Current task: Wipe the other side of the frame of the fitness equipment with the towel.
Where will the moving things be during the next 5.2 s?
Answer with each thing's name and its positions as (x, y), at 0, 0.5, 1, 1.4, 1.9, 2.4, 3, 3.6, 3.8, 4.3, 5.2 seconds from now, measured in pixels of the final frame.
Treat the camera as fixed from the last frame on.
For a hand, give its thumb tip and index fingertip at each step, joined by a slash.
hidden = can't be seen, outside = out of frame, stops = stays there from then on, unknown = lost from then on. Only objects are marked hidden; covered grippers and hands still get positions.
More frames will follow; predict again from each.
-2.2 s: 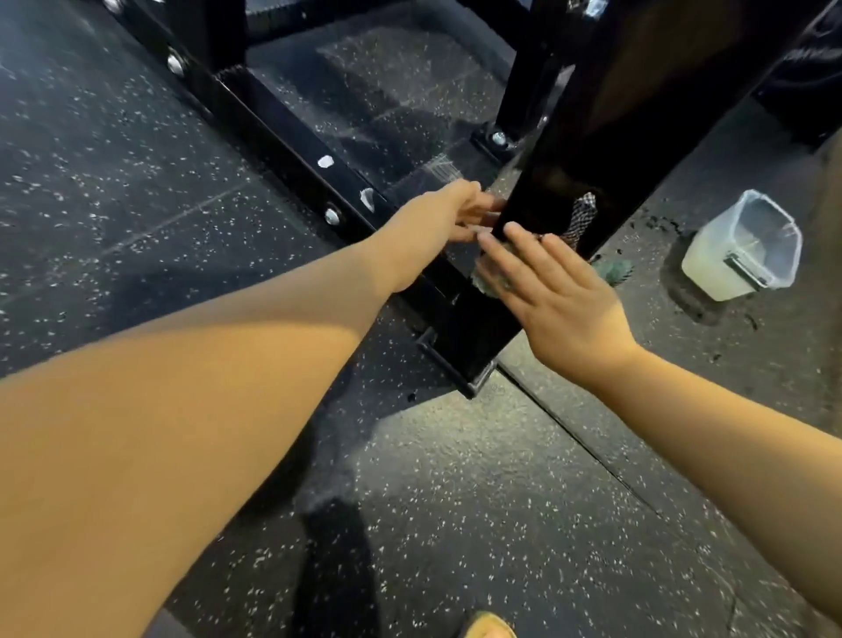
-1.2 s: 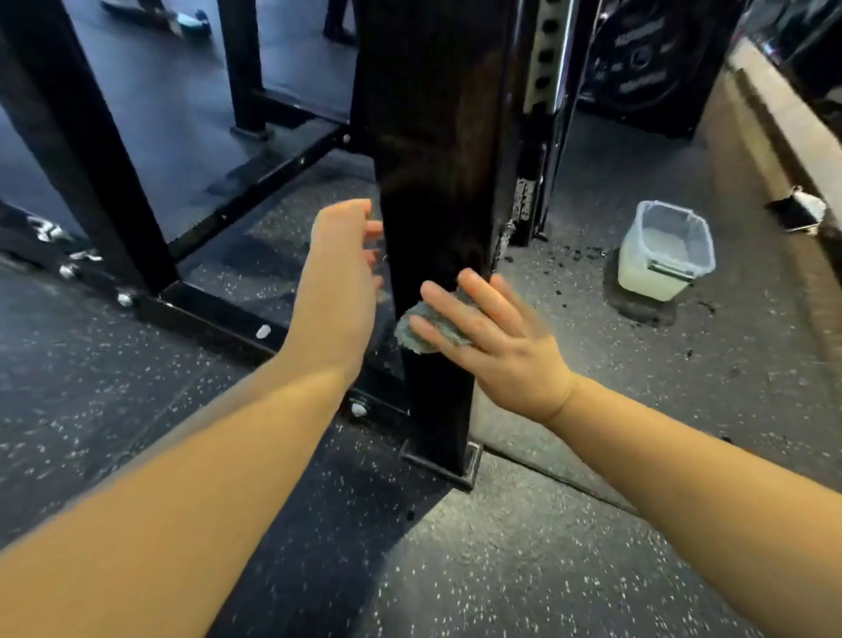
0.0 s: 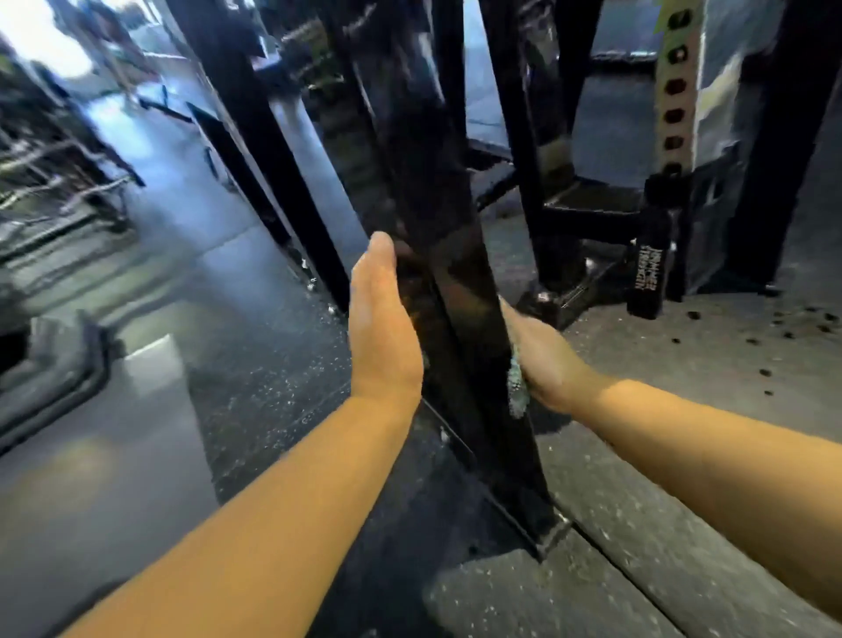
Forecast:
green towel: (517, 375) (473, 370) (489, 419) (508, 454) (505, 398) (463, 263) outside outside outside outside outside
left hand: (384, 228)/(420, 260) (369, 278)/(426, 274) (449, 402)/(466, 406) (449, 409)/(463, 405) (427, 380)/(459, 379) (285, 27)/(300, 78) outside outside outside outside outside
right hand: (484, 299)/(463, 328) (482, 332)/(455, 332) (492, 392)/(472, 390) (504, 428)/(489, 426) (498, 361)/(471, 354) (428, 212)/(402, 178) outside outside outside outside outside

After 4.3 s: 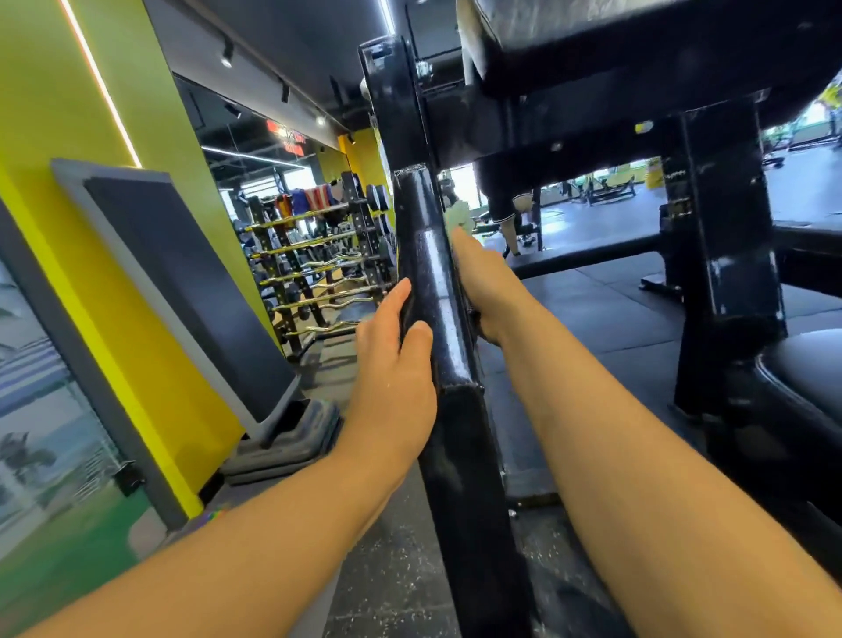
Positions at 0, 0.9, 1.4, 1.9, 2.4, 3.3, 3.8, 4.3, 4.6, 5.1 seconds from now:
green towel: (459, 224) (391, 373) (420, 269) (409, 278) (391, 209) (390, 113) (391, 158) (421, 247) (432, 300) (441, 331)
left hand: (418, 310)/(411, 262) (410, 390)/(421, 368) (406, 360)/(413, 353) (437, 286)/(418, 261) (446, 286)/(438, 257) (401, 241)/(426, 220) (404, 230)/(413, 222) (424, 290)/(438, 286) (429, 315)/(446, 307) (432, 346)/(444, 321)
right hand: (440, 228)/(417, 260) (374, 375)/(390, 328) (416, 281)/(416, 249) (394, 288)/(372, 247) (391, 206)/(382, 200) (394, 125)/(383, 95) (391, 162)/(386, 142) (425, 251)/(418, 235) (433, 311)/(429, 288) (442, 349)/(436, 319)

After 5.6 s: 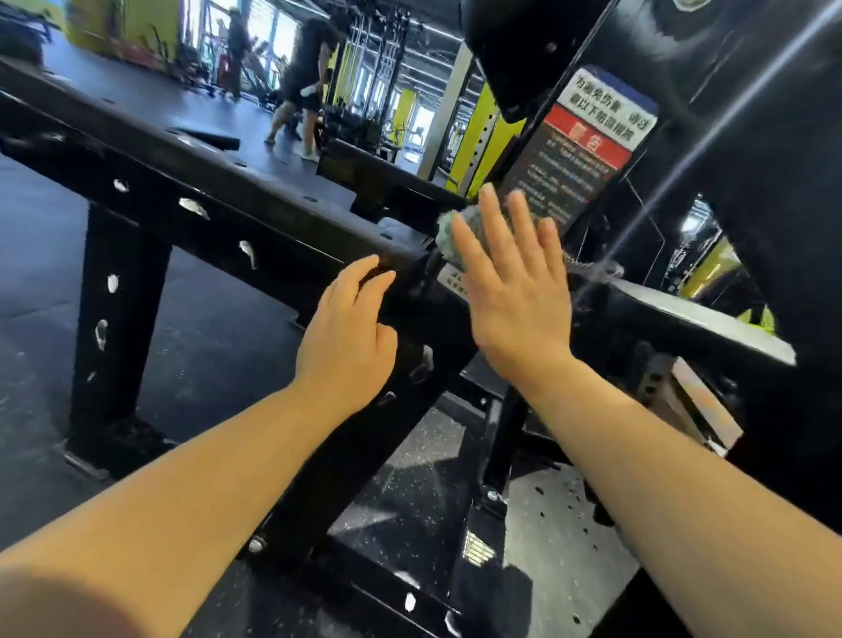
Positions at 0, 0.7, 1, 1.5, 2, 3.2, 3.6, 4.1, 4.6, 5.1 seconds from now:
green towel: (487, 243) (379, 398) (452, 304) (441, 314) (450, 307) (391, 394) (407, 398) (413, 366) (444, 314) (461, 296)
left hand: (377, 317)/(384, 264) (351, 427)/(355, 381) (340, 428)/(350, 392) (347, 435)/(344, 393) (348, 437)/(342, 395) (356, 424)/(350, 392) (348, 392)/(359, 369) (354, 405)/(362, 385) (359, 409)/(364, 386) (349, 426)/(345, 389)
right hand: (476, 273)/(461, 214) (397, 430)/(352, 396) (447, 321)/(434, 272) (439, 327)/(421, 277) (453, 314)/(446, 257) (403, 423)/(367, 374) (409, 376)/(392, 372) (411, 369)/(395, 335) (436, 330)/(420, 281) (464, 317)/(443, 270)

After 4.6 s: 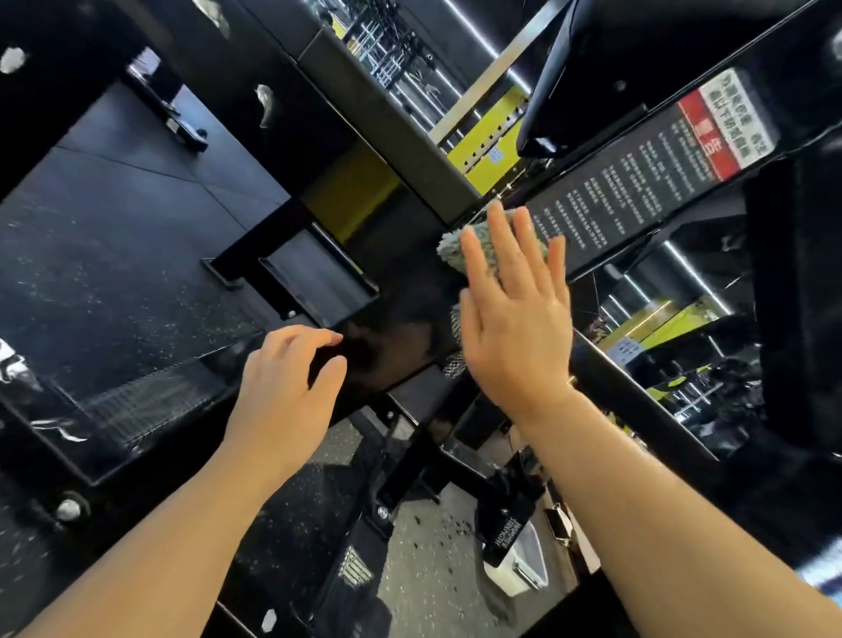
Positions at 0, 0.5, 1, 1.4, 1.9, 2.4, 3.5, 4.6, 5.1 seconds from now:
green towel: (484, 270) (507, 258) (460, 265) (257, 417) (190, 460) (140, 502) (240, 524) (162, 545) outside
left hand: (332, 350)/(341, 329) (304, 371)/(311, 326) (274, 368)/(291, 332) (206, 419)/(222, 398) (174, 438)/(190, 438) (134, 447)/(156, 426) (143, 498)/(137, 448) (132, 565)/(153, 530) (233, 626)/(244, 566)
right hand: (466, 285)/(472, 223) (496, 285)/(504, 220) (450, 288)/(456, 229) (275, 438)/(226, 393) (164, 505)/(139, 449) (117, 537)/(96, 481) (250, 525)/(255, 491) (171, 571)/(184, 512) outside

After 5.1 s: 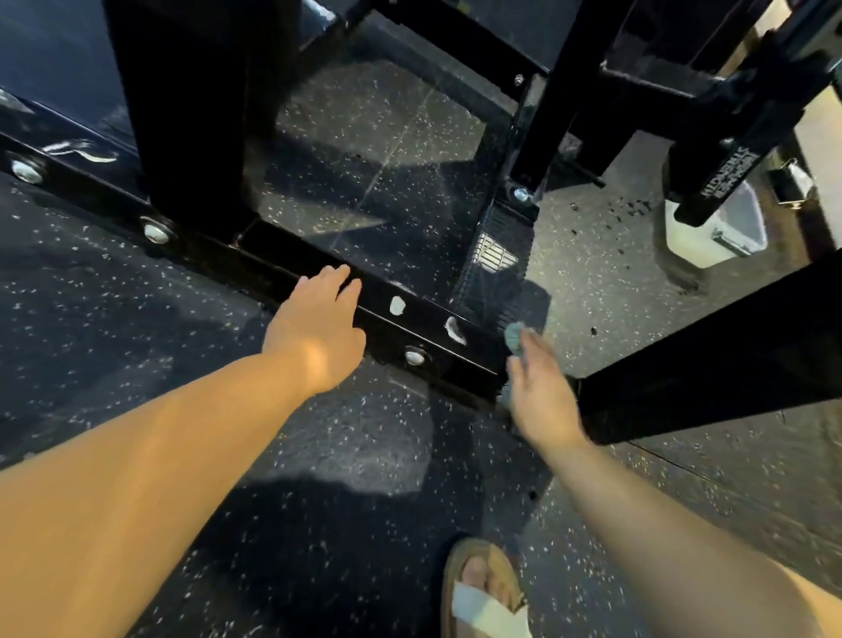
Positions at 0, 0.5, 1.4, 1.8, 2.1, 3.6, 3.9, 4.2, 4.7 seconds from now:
green towel: (516, 355) (466, 341) (362, 287) (455, 345) (362, 310) (543, 358) (540, 370) (531, 381) (273, 247)
left hand: (358, 314)/(352, 262) (337, 306)/(345, 256) (314, 293)/(311, 239) (330, 307)/(311, 246) (303, 312)/(307, 252) (433, 348)/(411, 287) (433, 347)/(415, 288) (343, 315)/(326, 253) (215, 265)/(179, 207)
right hand: (513, 355)/(527, 326) (465, 367)/(463, 327) (354, 308)/(359, 260) (452, 363)/(444, 331) (374, 332)/(365, 295) (491, 369)/(553, 337) (511, 363)/(558, 343) (498, 395)/(533, 370) (269, 295)/(272, 223)

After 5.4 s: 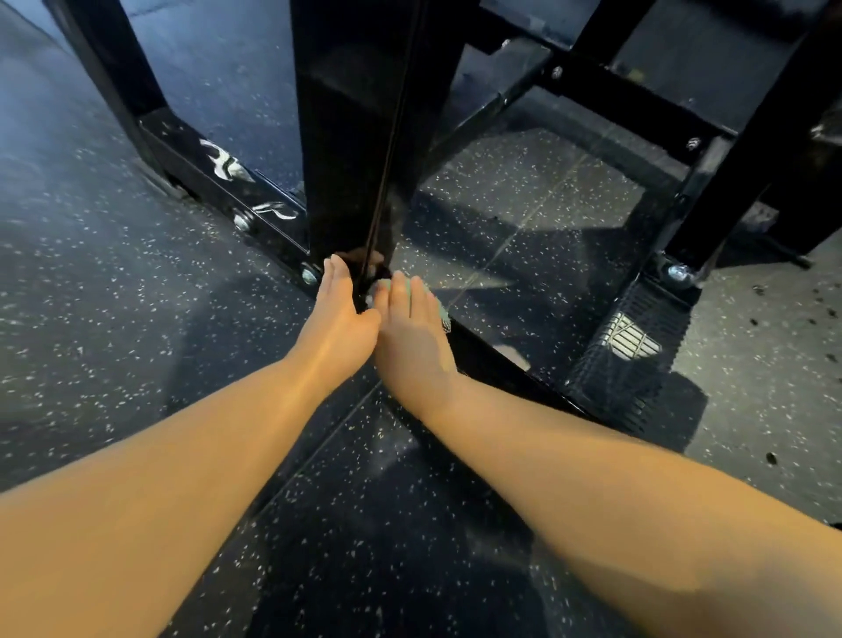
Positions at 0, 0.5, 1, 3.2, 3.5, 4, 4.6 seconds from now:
green towel: (410, 309) (426, 343) (513, 396) hidden (515, 433) (399, 335) (422, 355)
left hand: (375, 305)/(342, 250) (357, 287)/(347, 265) (380, 361)/(416, 335) (496, 407)/(523, 387) (437, 361)/(459, 336) (362, 319)/(399, 305) (292, 262)/(317, 238)
right hand: (381, 320)/(394, 268) (406, 339)/(420, 286) (502, 428)/(518, 363) unknown

